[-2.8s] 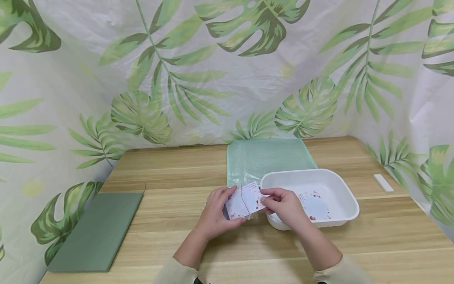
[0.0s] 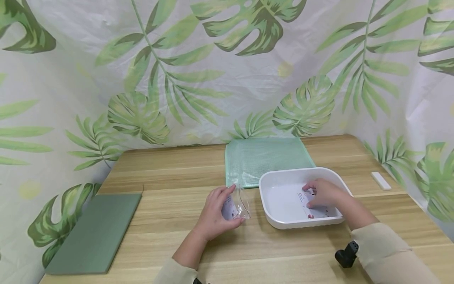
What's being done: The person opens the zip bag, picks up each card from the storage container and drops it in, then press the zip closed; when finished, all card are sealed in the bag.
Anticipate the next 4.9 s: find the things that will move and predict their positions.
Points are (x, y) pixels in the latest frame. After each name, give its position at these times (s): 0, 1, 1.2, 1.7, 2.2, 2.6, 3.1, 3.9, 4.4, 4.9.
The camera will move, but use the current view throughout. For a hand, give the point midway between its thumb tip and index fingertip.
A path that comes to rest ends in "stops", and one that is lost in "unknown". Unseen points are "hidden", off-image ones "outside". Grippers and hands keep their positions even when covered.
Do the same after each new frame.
white card with pink pattern: (314, 204) (299, 191) (293, 185) (290, 189) (280, 178) (272, 180) (265, 187) (257, 192) (243, 199) (234, 202)
right hand: (295, 197) (295, 179) (295, 177) (293, 183) (289, 177) (283, 180) (276, 183) (268, 188) (252, 195) (241, 201)

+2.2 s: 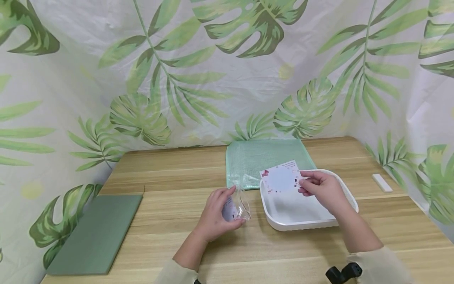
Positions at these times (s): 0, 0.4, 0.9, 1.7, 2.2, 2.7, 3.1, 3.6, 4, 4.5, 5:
white card with pink pattern: (281, 179) (273, 181) (266, 188) (259, 192) (244, 199) (236, 202) (232, 204) (229, 208) (226, 212) (239, 218) (239, 216)
left hand: (232, 202) (232, 202) (231, 201) (231, 201) (230, 200) (230, 200) (230, 200) (229, 199) (225, 195) (217, 188) (219, 189)
right hand: (290, 178) (283, 181) (276, 184) (269, 189) (253, 196) (241, 202) (236, 206) (233, 208) (236, 202) (236, 189) (234, 187)

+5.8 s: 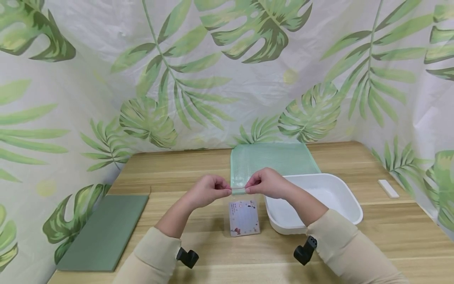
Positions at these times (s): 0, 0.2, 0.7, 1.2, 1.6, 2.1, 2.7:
clear plastic zip bag: (243, 212) (242, 211) (241, 210) (241, 211) (241, 213) (229, 217) (217, 224)
white card with pink pattern: (244, 218) (243, 216) (242, 216) (242, 217) (242, 218) (231, 222) (218, 230)
left hand: (222, 192) (222, 192) (227, 191) (227, 191) (218, 191) (205, 192) (199, 199)
right hand: (238, 190) (238, 190) (232, 190) (231, 190) (235, 188) (223, 189) (216, 195)

